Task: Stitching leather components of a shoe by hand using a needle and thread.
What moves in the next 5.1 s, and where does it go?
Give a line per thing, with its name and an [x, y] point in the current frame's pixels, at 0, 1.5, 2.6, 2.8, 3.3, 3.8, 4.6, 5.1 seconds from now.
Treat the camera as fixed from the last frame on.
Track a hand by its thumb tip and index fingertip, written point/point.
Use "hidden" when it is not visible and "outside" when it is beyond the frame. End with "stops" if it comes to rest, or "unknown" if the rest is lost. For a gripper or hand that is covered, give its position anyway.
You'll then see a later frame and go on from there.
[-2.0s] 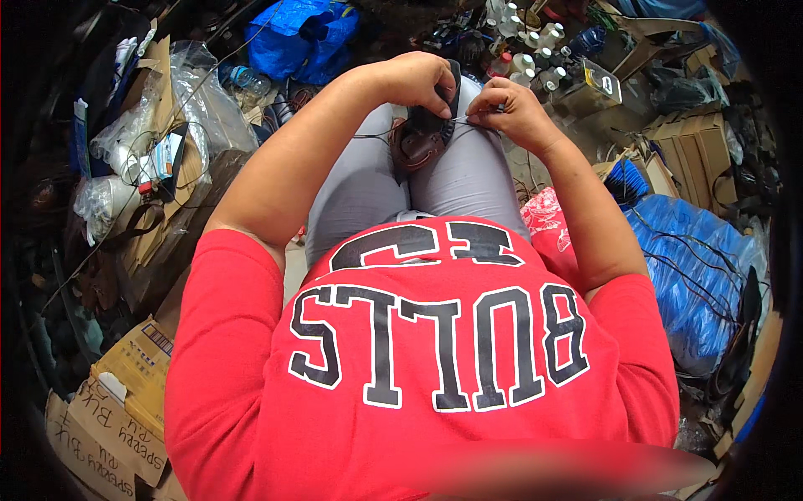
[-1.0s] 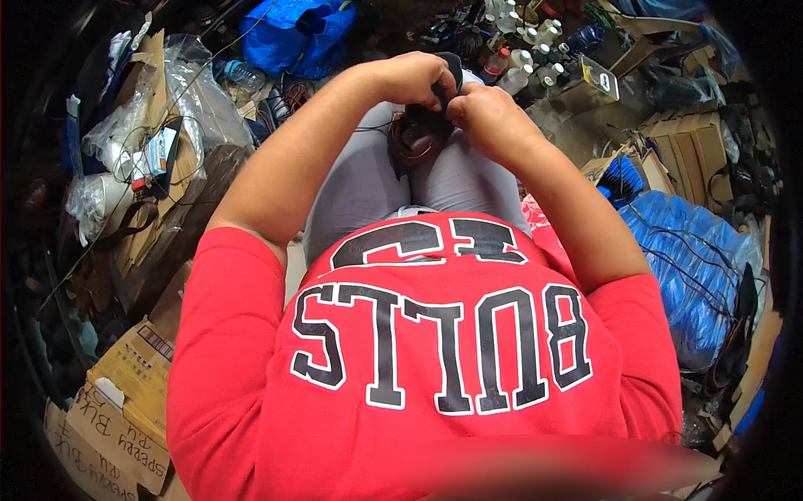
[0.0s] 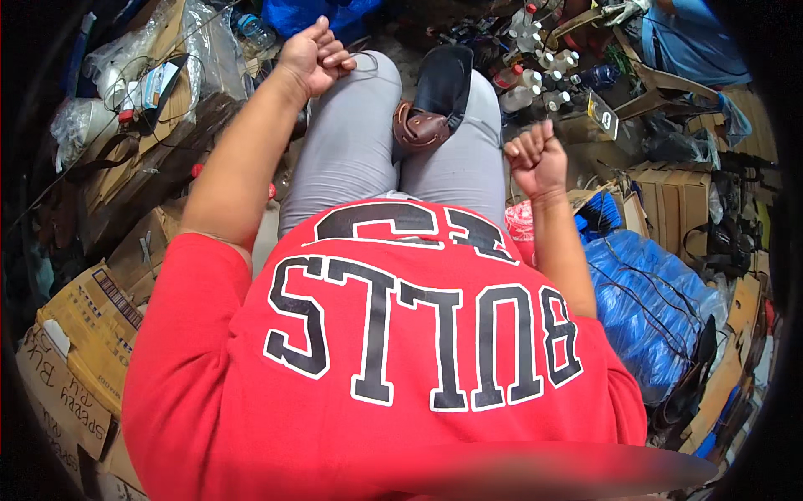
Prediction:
black and brown leather shoe upper: [434, 103] [436, 110] [437, 108] [440, 112] [454, 119] [453, 114] [459, 119] [456, 121]
dark stitching thread: [472, 121] [475, 128] [472, 123] [472, 128] [491, 151] [398, 73] [491, 147] [491, 148]
left hand: [328, 13]/[319, 41] [450, 95]/[466, 92] [450, 103]/[469, 89] [455, 107]/[476, 96] [446, 114]/[463, 92] [345, 49]/[360, 43] [450, 109]/[464, 105] [449, 110]/[461, 108]
right hand: [551, 116]/[542, 142] [488, 122]/[482, 115] [476, 120]/[472, 111] [475, 123]/[475, 116] [487, 114]/[501, 97] [476, 103]/[500, 98] [498, 143]/[487, 127] [497, 138]/[485, 128]

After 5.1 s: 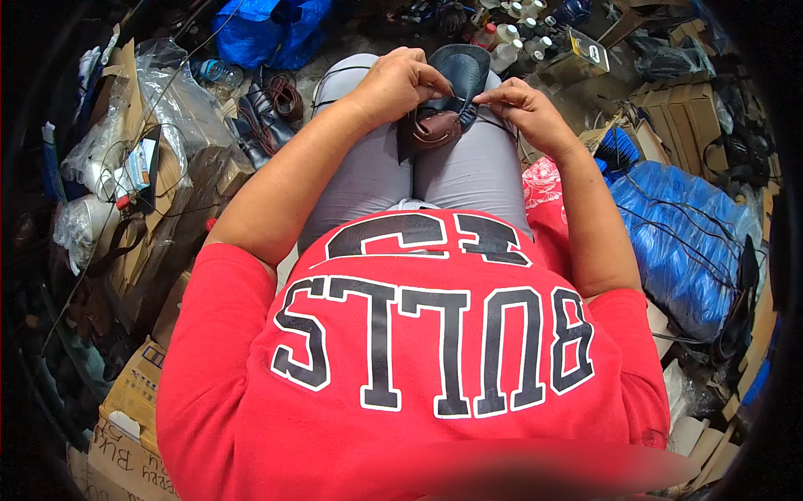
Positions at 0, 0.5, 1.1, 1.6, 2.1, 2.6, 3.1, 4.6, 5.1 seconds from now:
metal sewing needle: [455, 98] [451, 97] [456, 97] hidden hidden hidden hidden [482, 91] [473, 107]
left hand: [435, 95]/[446, 89] [436, 99]/[448, 90] [438, 95]/[436, 87] [444, 96]/[444, 89] [439, 98]/[442, 93] [307, 15]/[313, 18] [127, 66]/[128, 55] [467, 92]/[475, 57] [456, 99]/[464, 89]
right hand: [492, 108]/[477, 101] [487, 118]/[477, 100] [489, 109]/[490, 108] [529, 111]/[530, 109] [489, 110]/[488, 106] [587, 80]/[577, 77] [660, 148]/[657, 136] [497, 99]/[492, 91] [488, 117]/[481, 107]

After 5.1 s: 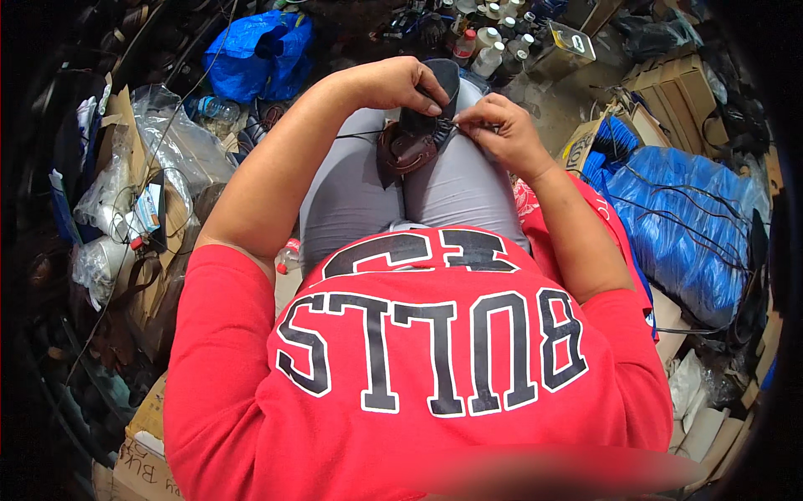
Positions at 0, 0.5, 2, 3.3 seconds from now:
black and brown leather shoe upper: [420, 123] [418, 122] [434, 110] [430, 127]
dark stitching thread: [462, 132] [368, 130] [474, 124] [476, 143]
metal sewing needle: [452, 123] hidden hidden [468, 141]
left hand: [434, 117]/[442, 104] [429, 115]/[444, 91] [426, 159]/[411, 133] [447, 111]/[452, 88]
right hand: [468, 130]/[459, 122] [457, 125]/[447, 119] [475, 105]/[468, 73] [490, 143]/[482, 134]

